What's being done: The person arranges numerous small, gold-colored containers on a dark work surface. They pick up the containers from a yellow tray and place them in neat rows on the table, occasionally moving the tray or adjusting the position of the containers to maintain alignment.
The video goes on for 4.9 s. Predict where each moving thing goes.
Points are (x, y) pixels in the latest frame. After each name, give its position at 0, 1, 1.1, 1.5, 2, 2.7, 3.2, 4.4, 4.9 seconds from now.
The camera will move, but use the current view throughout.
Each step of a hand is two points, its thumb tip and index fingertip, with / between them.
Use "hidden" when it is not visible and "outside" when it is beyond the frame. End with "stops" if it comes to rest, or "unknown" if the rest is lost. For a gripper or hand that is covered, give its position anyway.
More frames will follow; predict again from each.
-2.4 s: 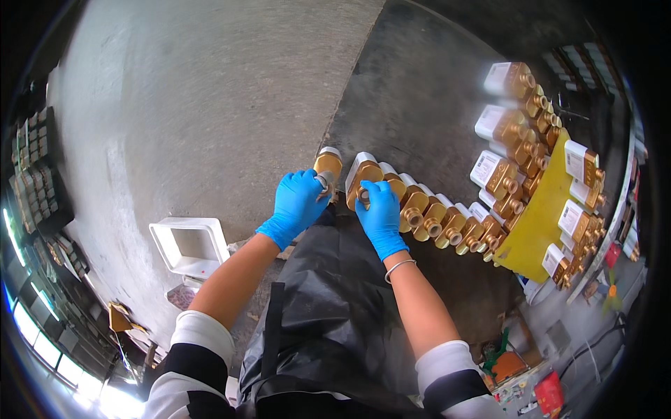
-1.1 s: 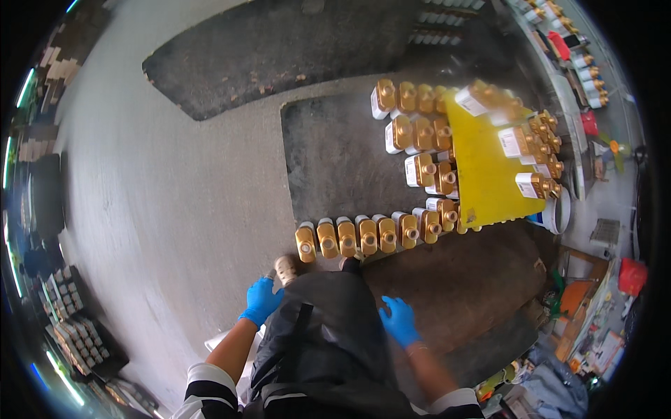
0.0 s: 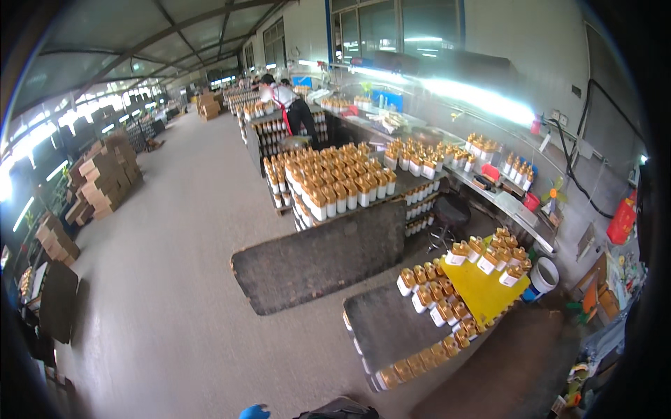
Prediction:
left hand: outside/(266, 408) (242, 314)/(240, 316) (238, 285)/(236, 288) (270, 275)/(270, 279) (286, 245)/(285, 247) (343, 206)/(349, 204) (409, 191)/(415, 191) (480, 251)/(483, 252) (479, 251)/(480, 251)
right hand: (423, 418)/outside (374, 361)/(375, 365) (368, 352)/(368, 355) (374, 323)/(375, 326) (372, 329)/(377, 333) (359, 331)/(359, 339) (411, 299)/(406, 303) (464, 249)/(468, 247) (470, 249)/(474, 248)

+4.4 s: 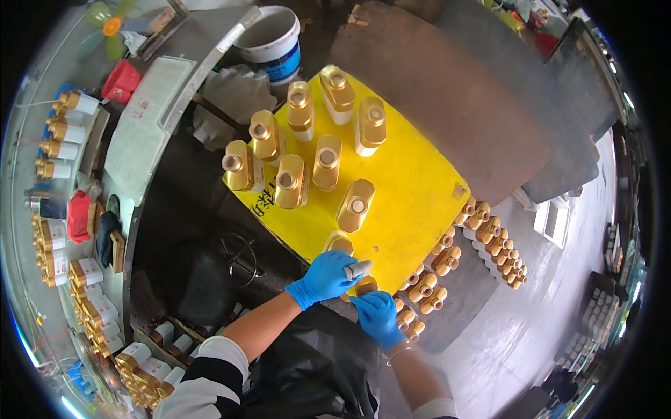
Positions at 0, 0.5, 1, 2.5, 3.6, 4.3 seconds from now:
gold and white bottle: (339, 248) (341, 247) (347, 246) (477, 266) (474, 258) (471, 257)
gold and white bottle: (366, 288) (364, 285) (391, 252) (476, 288) (476, 266) (476, 266)
left hand: (361, 275)/(362, 267) (357, 273)/(354, 269) (349, 280)/(353, 264) (466, 273)/(469, 262) (440, 265)/(440, 258) (450, 253)/(452, 244)
right hand: (358, 306)/(355, 302) (364, 300)/(362, 293) (388, 261)/(396, 249) (473, 295)/(479, 289) (462, 261)/(468, 253) (460, 261)/(464, 258)

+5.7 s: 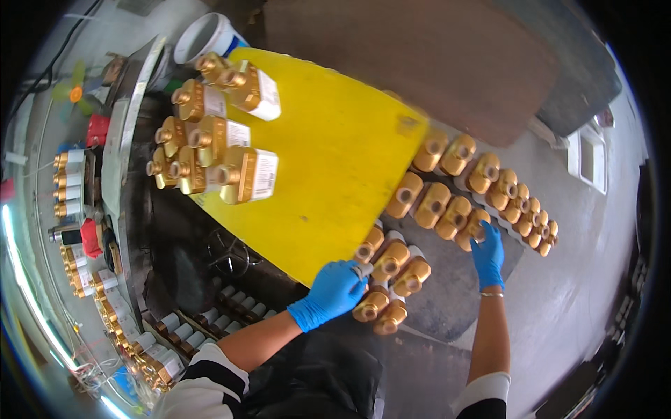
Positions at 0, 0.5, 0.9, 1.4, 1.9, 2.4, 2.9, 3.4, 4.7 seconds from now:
gold and white bottle: (194, 170) (194, 170) (194, 166) (187, 226) (190, 228) (277, 254) (382, 277) (465, 288) (461, 262)
gold and white bottle: (247, 175) (247, 175) (245, 179) (279, 166) (319, 108) (437, 255) (502, 373) (522, 322) hidden
gold and white bottle: (222, 139) (222, 139) (222, 139) (218, 145) (224, 145) (231, 173) (444, 304) (511, 272) (504, 258)
gold and white bottle: (255, 91) (255, 91) (255, 91) (255, 91) (252, 91) (314, 158) (492, 327) (521, 282) (519, 264)
left hand: (363, 280)/(366, 270) (180, 175)/(172, 164) (202, 161)/(194, 152) (213, 163)/(202, 132) (220, 153)/(217, 136) (222, 198)/(223, 178) (413, 343)/(427, 321) (503, 287)/(509, 274) (450, 284)/(461, 268)
right hand: (473, 239)/(482, 222) (270, 199)/(265, 178) (226, 168)/(221, 158) (239, 113)/(256, 75) (241, 91)/(254, 78) (305, 187)/(325, 158) (482, 351)/(501, 336) (515, 292)/(526, 283) (510, 273)/(524, 263)

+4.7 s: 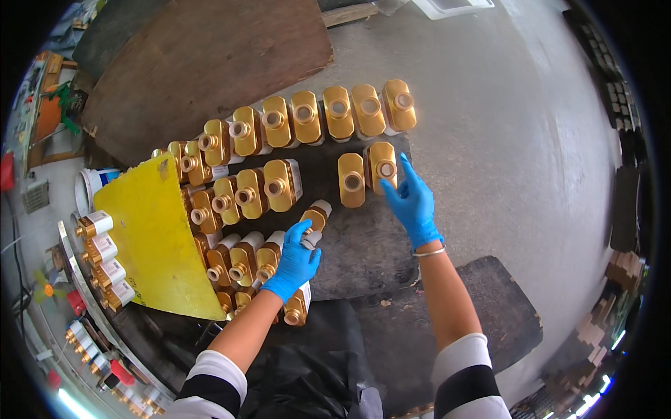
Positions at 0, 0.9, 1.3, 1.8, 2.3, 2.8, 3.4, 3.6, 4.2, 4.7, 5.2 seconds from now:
gold and white bottle: (313, 219) (312, 177) stops
gold and white bottle: hidden (410, 210) (413, 165) stops
gold and white bottle: (117, 295) (117, 295) (117, 295) (117, 295) (117, 295) (117, 295) (117, 295) (117, 295) (118, 307) (118, 317) (150, 315)
gold and white bottle: (108, 274) (108, 274) (108, 274) (108, 274) (108, 274) (108, 274) (108, 274) (108, 274) (106, 273) (110, 276) (121, 308)
gold and white bottle: (100, 249) (100, 249) (100, 249) (100, 249) (100, 249) (100, 249) (100, 249) (100, 249) (96, 249) (97, 259) (208, 317)
gold and white bottle: (94, 224) (94, 224) (94, 224) (94, 224) (94, 224) (94, 224) (94, 224) (97, 228) (90, 236) (115, 260) (254, 362)
left hand: (319, 247)/(313, 227) (319, 185)/(309, 170) (305, 202)/(291, 174) (304, 241)/(297, 220) (288, 288)/(283, 272) (175, 315)/(166, 304) (109, 292)/(104, 291) (109, 291)/(103, 290) (102, 280)/(98, 274) (105, 283)/(102, 280) (119, 338)/(106, 321)
right hand: (387, 185)/(401, 159) (408, 221)/(413, 202) (412, 177)/(413, 159) (409, 177)/(415, 149) (393, 252)/(404, 225) (226, 287)/(216, 267) (80, 225)/(74, 219) (83, 224)/(79, 222) (88, 258)/(86, 249) (94, 271)/(95, 263) (211, 351)/(206, 326)

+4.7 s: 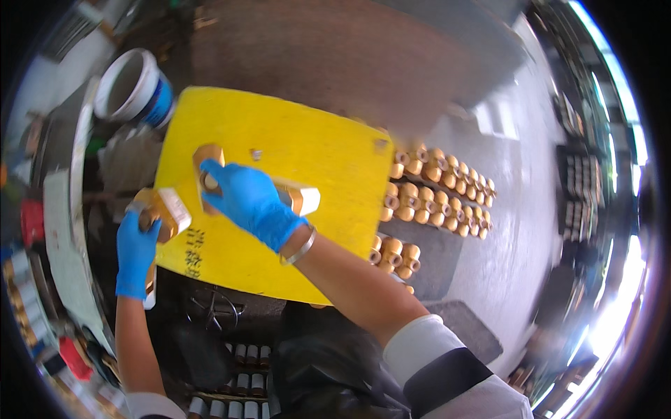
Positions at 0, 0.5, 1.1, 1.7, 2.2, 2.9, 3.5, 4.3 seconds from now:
gold and white bottle: (149, 285) (306, 291) (461, 267) (421, 262) (432, 249) (424, 249) (430, 249) (430, 249)
gold and white bottle: (163, 213) (371, 269) (481, 259) (441, 251) (446, 252) (446, 252) (445, 251) (436, 250)
gold and white bottle: (211, 176) (465, 276) (488, 277) (473, 253) stops
gold and white bottle: (297, 199) (488, 295) (492, 297) (478, 270) (474, 271) (467, 272) stops
left hand: (158, 220)/(146, 212) (363, 316)/(369, 288) (482, 277)/(484, 266) (444, 263)/(442, 251) (437, 263)/(439, 247) (425, 262)/(422, 253) (428, 266)/(425, 248) (405, 258)/(404, 247)
right hand: (210, 194)/(213, 180) (458, 301)/(461, 281) (473, 293)/(477, 281) (456, 266)/(458, 255) (461, 261)/(465, 248) (468, 268)/(470, 264) (443, 260)/(445, 252) (432, 258)/(435, 249)

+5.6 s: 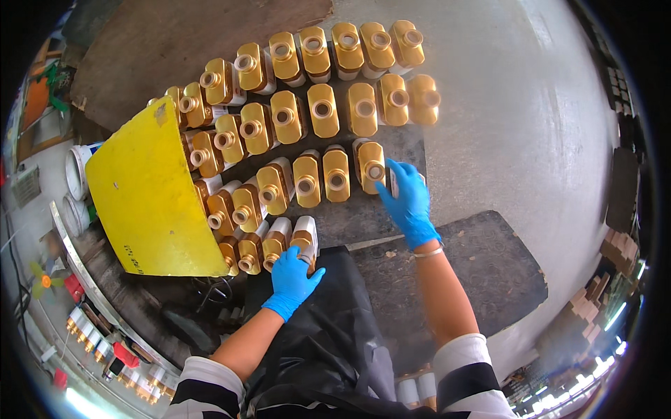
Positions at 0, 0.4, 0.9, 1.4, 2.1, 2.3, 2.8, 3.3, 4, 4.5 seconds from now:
yellow tray board: (149, 197) (149, 197) (149, 197) (149, 197) (149, 197) (149, 197) (149, 197) (166, 177) (109, 219) (26, 137)
gold and white bottle: hidden (410, 186) (439, 164) (432, 152) (427, 152) (429, 153) (425, 160) (425, 160) hidden hidden
gold and white bottle: (304, 241) (306, 243) (403, 216) (399, 154) (397, 150) (399, 159) (399, 159) (399, 159) hidden hidden
left hand: (319, 267)/(305, 258) (309, 264)/(305, 254) (401, 236)/(399, 226) (400, 172)/(399, 158) (399, 170)/(402, 148) (416, 204)/(409, 182) (226, 281)/(226, 279) (201, 242)/(212, 237) (157, 296)/(153, 287) (64, 309)/(66, 298)
right hand: (385, 185)/(392, 164) (410, 205)/(420, 189) (436, 178)/(444, 166) (426, 168)/(434, 154) (423, 165)/(431, 151) (427, 164)/(436, 149) (424, 238)/(439, 218) (358, 363)/(361, 342) (359, 328)/(369, 321) (332, 360)/(337, 353)

